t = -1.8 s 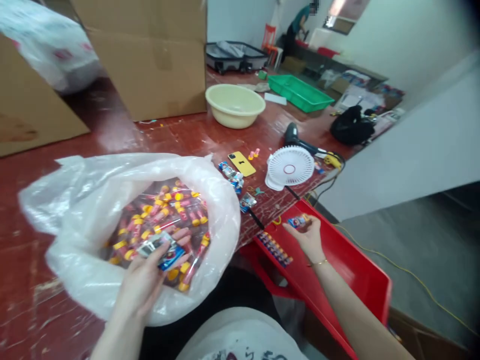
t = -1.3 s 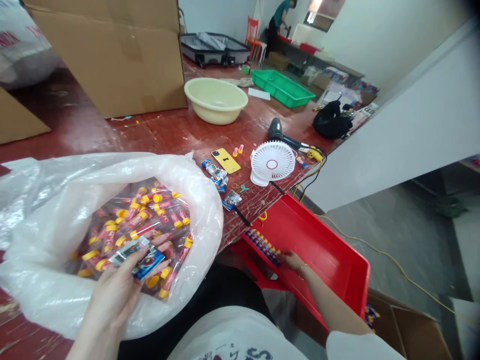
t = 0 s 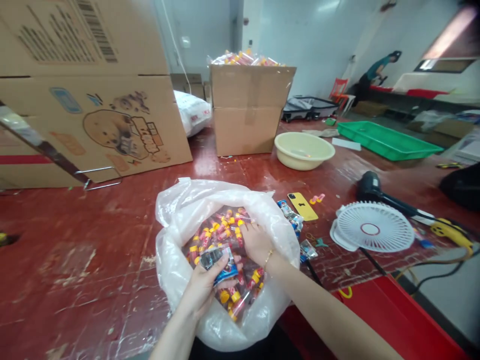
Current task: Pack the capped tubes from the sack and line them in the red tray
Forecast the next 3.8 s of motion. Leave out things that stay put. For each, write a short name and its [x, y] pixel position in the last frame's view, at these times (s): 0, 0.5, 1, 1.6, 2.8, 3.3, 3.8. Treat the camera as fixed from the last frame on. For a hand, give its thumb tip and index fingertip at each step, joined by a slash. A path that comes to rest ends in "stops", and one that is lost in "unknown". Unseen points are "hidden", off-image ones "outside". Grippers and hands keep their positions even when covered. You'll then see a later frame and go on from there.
stack of blue printed sleeves: [220, 264] [222, 259] [223, 259] [223, 260] [229, 255] [226, 259] [223, 262]
yellow-capped pink tube: hidden [244, 231] [237, 234] [236, 241] [246, 250] outside outside
left hand: [232, 255]/[231, 254] [234, 254]/[234, 254] [239, 257]/[235, 258] [239, 255]/[240, 254] [247, 253]/[247, 253] unknown
right hand: [246, 236]/[238, 233] [245, 233]/[252, 225] [237, 237]/[240, 228] [236, 238]/[241, 233] [241, 267]/[245, 246] [418, 356]/outside outside

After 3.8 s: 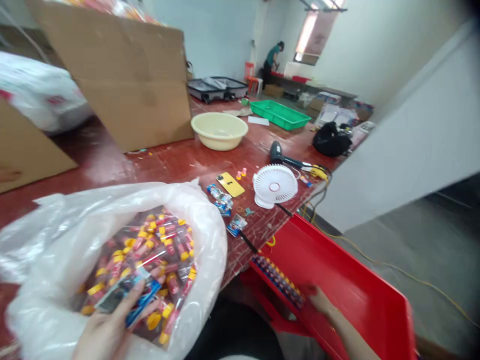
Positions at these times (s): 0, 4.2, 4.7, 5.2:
stack of blue printed sleeves: [131, 296] hidden [133, 342] [118, 332]

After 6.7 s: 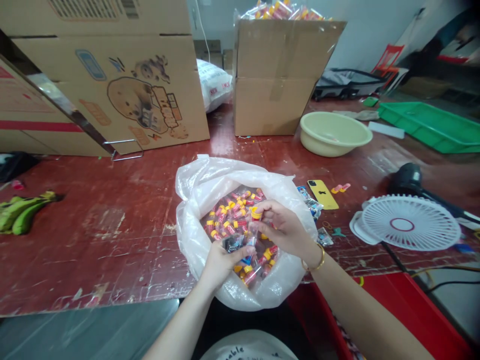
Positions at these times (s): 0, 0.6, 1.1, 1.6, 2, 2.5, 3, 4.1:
stack of blue printed sleeves: [239, 249] [244, 251] [251, 248] [259, 244] [257, 244] [250, 246] [253, 246] [266, 241]
yellow-capped pink tube: [254, 223] [255, 227] [262, 223] [277, 232] [280, 225] [269, 218] [265, 241] [411, 302]
right hand: [253, 224]/[257, 217] [253, 226]/[258, 220] [258, 218]/[261, 219] [270, 228]/[276, 228] [276, 216]/[282, 220] [269, 213]/[272, 212] [252, 266]/[263, 229] [422, 296]/[427, 305]

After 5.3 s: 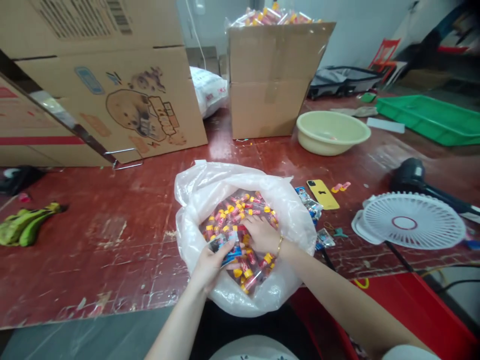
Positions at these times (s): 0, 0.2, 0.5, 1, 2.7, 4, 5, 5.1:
stack of blue printed sleeves: [226, 246] [227, 247] [232, 250] [238, 250] [250, 247] [240, 246] [249, 249] [249, 250]
yellow-capped pink tube: hidden hidden [249, 216] [248, 239] hidden hidden hidden hidden
yellow-capped pink tube: hidden hidden hidden hidden hidden [255, 224] [263, 243] [264, 243]
left hand: [238, 238]/[238, 239] [239, 244]/[238, 244] [248, 252]/[241, 246] [251, 242]/[253, 241] [268, 246]/[260, 238] [257, 252]/[251, 249] [265, 249]/[264, 246] [265, 250]/[264, 249]
right hand: [249, 237]/[240, 226] [241, 231]/[235, 225] [251, 218]/[257, 209] [249, 238]/[251, 231] unknown

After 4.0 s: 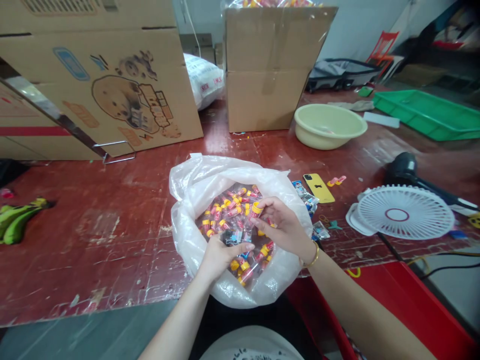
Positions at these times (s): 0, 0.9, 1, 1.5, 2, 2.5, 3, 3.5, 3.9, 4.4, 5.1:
stack of blue printed sleeves: [237, 240] [245, 244] [246, 244] [250, 243] [252, 236] [232, 238] [228, 239] [235, 240] [236, 241] [239, 242] [241, 245]
yellow-capped pink tube: [252, 218] [260, 237] [261, 237] [354, 248] hidden hidden hidden hidden hidden hidden hidden
yellow-capped pink tube: hidden hidden hidden hidden hidden hidden [249, 218] [249, 218] [251, 217] [253, 221] [265, 213]
left hand: [253, 246]/[248, 243] [262, 243]/[261, 240] [262, 244]/[260, 243] [265, 237]/[261, 232] [266, 236]/[260, 231] [245, 234]/[240, 230] [243, 235]/[240, 233] [251, 245]/[244, 240] [252, 247]/[244, 243] [255, 250]/[248, 242] [256, 247]/[252, 247]
right hand: [255, 221]/[260, 211] [247, 261]/[258, 230] [247, 263]/[259, 232] [369, 254]/[370, 254] unknown

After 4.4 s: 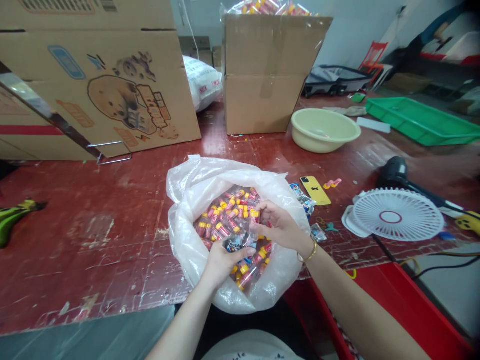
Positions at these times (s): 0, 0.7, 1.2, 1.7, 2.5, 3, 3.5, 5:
stack of blue printed sleeves: [239, 245] [241, 248] [246, 247] [251, 249] [249, 241] [255, 248] [247, 238] [230, 246]
yellow-capped pink tube: [253, 224] [265, 216] [259, 231] [268, 225] [266, 237] [282, 242] outside hidden
left hand: [255, 254]/[248, 245] [256, 250]/[252, 250] [261, 251]/[257, 248] [269, 254]/[263, 253] [264, 239]/[263, 230] [262, 235]/[265, 238] [258, 239]/[257, 231] [247, 246]/[242, 247]
right hand: [252, 226]/[257, 216] [264, 221]/[270, 211] [259, 232]/[263, 222] [269, 227]/[273, 219] [255, 258]/[266, 225] [273, 257]/[291, 229] outside [258, 213]/[262, 204]

